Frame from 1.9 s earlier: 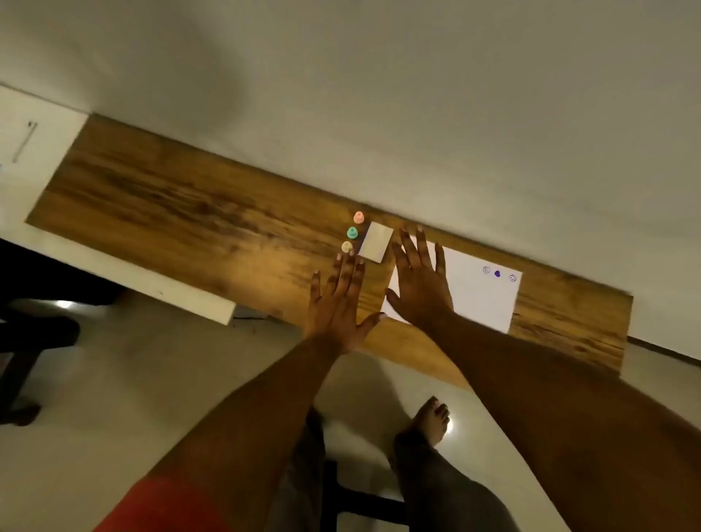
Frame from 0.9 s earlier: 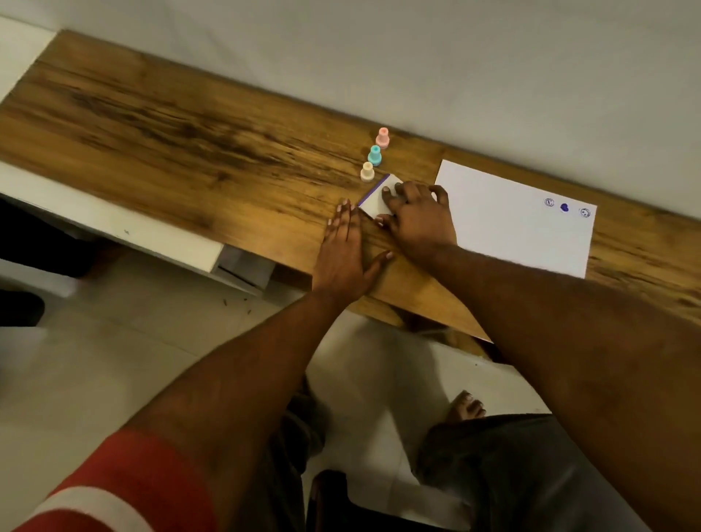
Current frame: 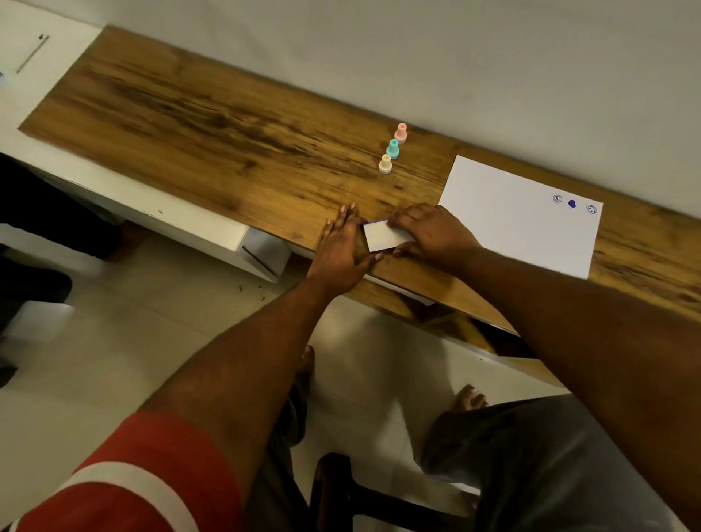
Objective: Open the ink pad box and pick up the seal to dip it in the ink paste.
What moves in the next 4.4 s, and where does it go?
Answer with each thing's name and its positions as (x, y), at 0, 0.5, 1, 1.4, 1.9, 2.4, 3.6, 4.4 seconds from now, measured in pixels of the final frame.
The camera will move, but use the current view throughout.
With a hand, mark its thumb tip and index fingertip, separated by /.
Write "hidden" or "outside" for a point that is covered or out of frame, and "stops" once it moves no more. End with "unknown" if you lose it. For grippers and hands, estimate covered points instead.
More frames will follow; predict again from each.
cream seal stamp: (386, 163) (386, 163) (386, 163) (386, 163) (374, 169) (341, 202) (343, 203) (383, 197)
left hand: (380, 252)/(362, 217) (381, 252)/(352, 207) (381, 253)/(355, 211) (378, 257)/(360, 221) (341, 217)/(333, 192) (342, 212)/(336, 200) (345, 217)/(341, 206) (350, 219)/(340, 201)
right hand: (393, 246)/(390, 220) (392, 204)/(397, 211) (388, 207)/(390, 187) (391, 165)/(394, 154) (370, 165)/(380, 161) (340, 199)/(343, 194) (340, 200)/(357, 202) (375, 199)/(391, 198)

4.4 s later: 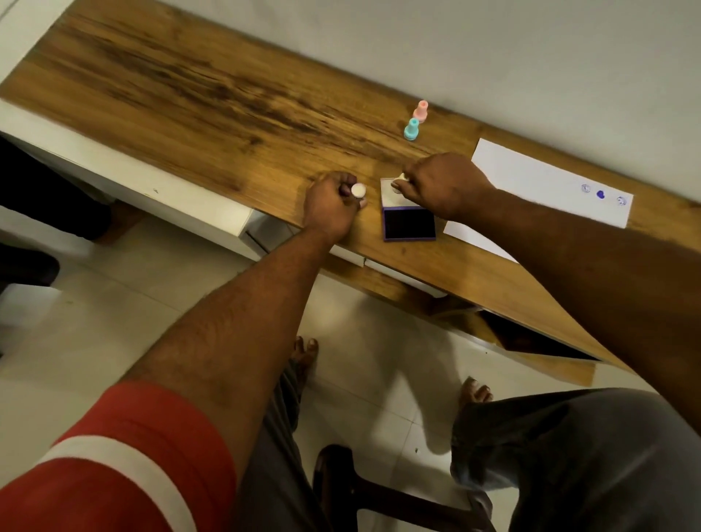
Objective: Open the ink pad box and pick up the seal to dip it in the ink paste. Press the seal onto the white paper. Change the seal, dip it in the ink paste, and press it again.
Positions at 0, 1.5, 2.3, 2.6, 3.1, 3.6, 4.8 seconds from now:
cream seal stamp: (400, 181) (419, 215) (591, 186) (588, 175) hidden hidden (528, 165)
left hand: (364, 203)/(353, 184) (417, 235)/(406, 200) (556, 244)/(546, 195) (558, 244)/(544, 196) (554, 244)/(542, 195) (557, 245)/(544, 196) (479, 214)/(461, 171)
right hand: (394, 182)/(410, 182) (413, 222)/(426, 217) (606, 174)/(583, 203) (604, 164)/(590, 186) (599, 136)/(604, 162) (577, 169)/(582, 183) (522, 167)/(532, 162)

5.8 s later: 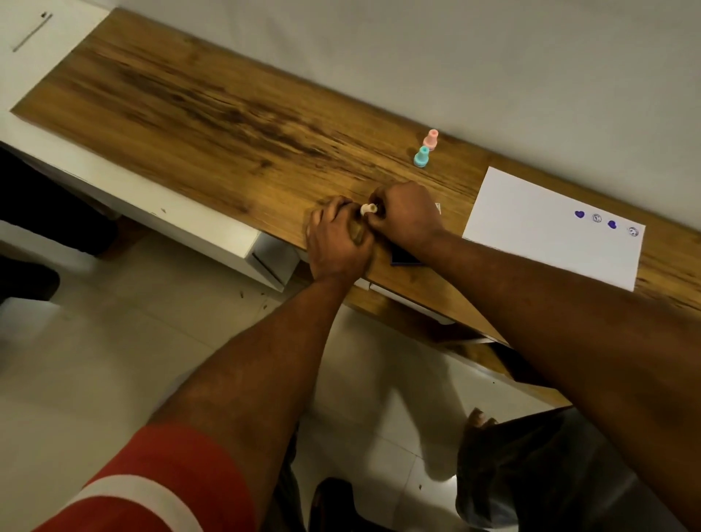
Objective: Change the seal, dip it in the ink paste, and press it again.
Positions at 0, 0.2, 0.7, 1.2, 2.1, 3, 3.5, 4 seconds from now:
teal seal stamp: (422, 156) (422, 156) (422, 156) (421, 158) (445, 189) (378, 232) (376, 231) (387, 217)
left hand: (370, 229)/(355, 209) (371, 228)/(356, 208) (374, 224)/(356, 207) (379, 222)/(354, 199) (365, 226)/(349, 206) (372, 250)/(366, 231) (371, 249)/(365, 237) (380, 247)/(367, 229)
right hand: (366, 208)/(372, 209) (367, 208)/(376, 208) (365, 208)/(373, 195) (402, 165)/(421, 154) (445, 189)/(458, 181) (375, 226)/(397, 244) (371, 228)/(392, 229) (378, 223)/(395, 229)

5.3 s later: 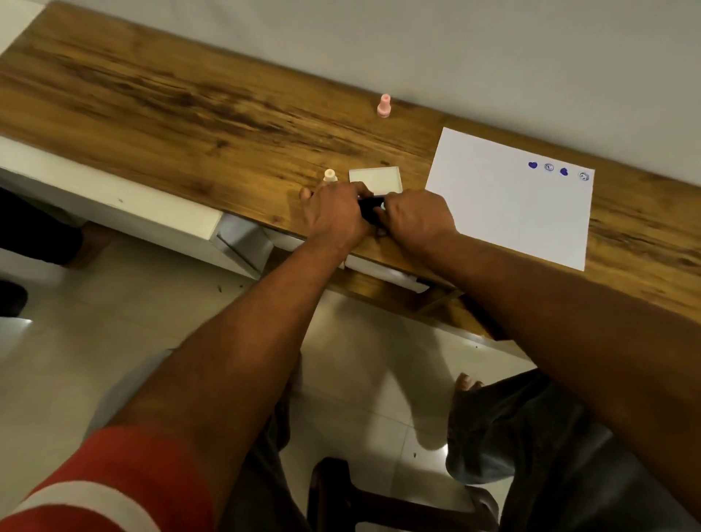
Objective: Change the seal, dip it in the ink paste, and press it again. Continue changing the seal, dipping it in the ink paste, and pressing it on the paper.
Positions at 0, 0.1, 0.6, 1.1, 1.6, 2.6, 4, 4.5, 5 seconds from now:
teal seal stamp: (382, 205) (383, 204) (495, 164) (534, 159) (529, 149) (525, 152) (388, 163) (339, 199) (338, 199)
left hand: (385, 227)/(366, 194) (386, 227)/(367, 195) (430, 221)/(413, 174) (515, 202)/(500, 172) (510, 200)/(496, 172) (512, 201)/(498, 171) (338, 210)/(321, 193) (335, 218)/(323, 202) (338, 218)/(323, 203)
right hand: (379, 212)/(393, 204) (380, 210)/(393, 204) (496, 155)/(511, 183) (548, 147)/(538, 179) (536, 140)/(548, 166) (537, 131)/(541, 152) (387, 170)/(391, 151) (337, 201)/(339, 182) (336, 198)/(340, 191)

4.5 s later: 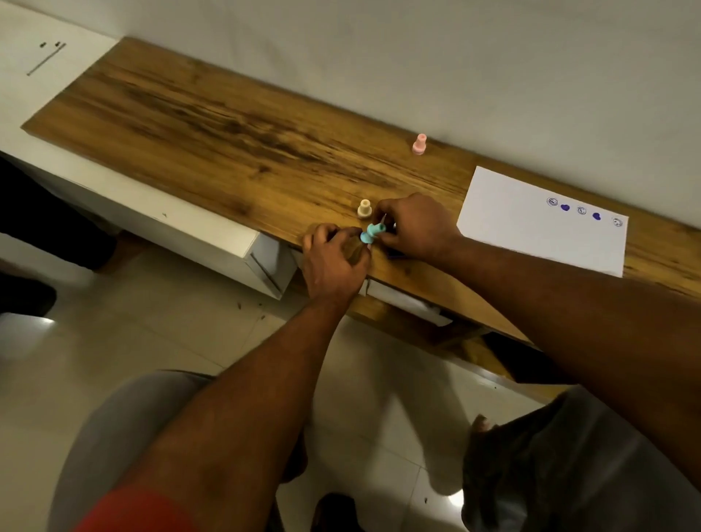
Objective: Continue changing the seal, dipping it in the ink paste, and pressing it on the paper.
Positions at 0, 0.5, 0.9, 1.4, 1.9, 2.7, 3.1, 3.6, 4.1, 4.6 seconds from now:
teal seal stamp: (373, 231) (371, 231) (366, 231) (356, 223) stops
pink seal stamp: (419, 144) (419, 144) (419, 144) (419, 144) (405, 149) (328, 230) (360, 231) (377, 238) (382, 233) (429, 229)
left hand: (368, 249)/(356, 232) (370, 249)/(356, 233) (366, 249)/(354, 231) (366, 234)/(344, 218) (365, 231)/(323, 207) (329, 239)/(321, 231) (358, 249)/(343, 243) (374, 256)/(359, 239) (374, 254)/(358, 243) (413, 255)/(396, 217)
right hand: (372, 233)/(374, 215) (370, 229)/(374, 223) (362, 230)/(373, 227) (402, 176)/(414, 170) (411, 147)/(406, 137) (324, 225)/(325, 217) (346, 233)/(384, 239) (368, 240)/(390, 246) (374, 236)/(391, 237) (423, 229)/(440, 230)

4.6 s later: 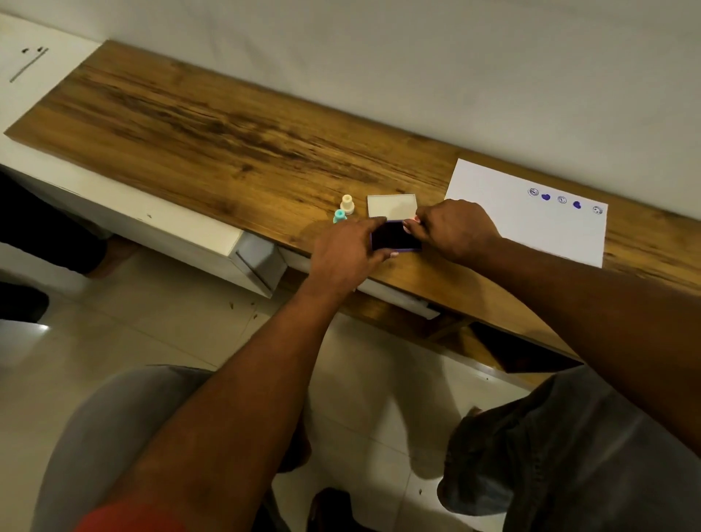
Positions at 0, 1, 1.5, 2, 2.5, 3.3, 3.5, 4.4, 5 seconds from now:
pink seal stamp: (414, 222) (406, 229) (408, 228) (516, 187) (536, 177) (540, 137) (524, 181) (578, 177) (525, 184)
left hand: (397, 247)/(380, 211) (396, 243)/(383, 212) (403, 248)/(385, 217) (485, 214)/(463, 183) (510, 227)/(483, 181) (509, 229)/(483, 185) (509, 230)/(482, 184) (506, 227)/(480, 172) (494, 222)/(474, 208)
right hand: (406, 221)/(424, 222) (402, 244)/(419, 233) (405, 237)/(419, 231) (519, 178)/(519, 203) (542, 166)/(530, 188) (536, 140)/(546, 155) (522, 180)/(533, 191) (583, 175)/(564, 186) (520, 181)/(527, 182)

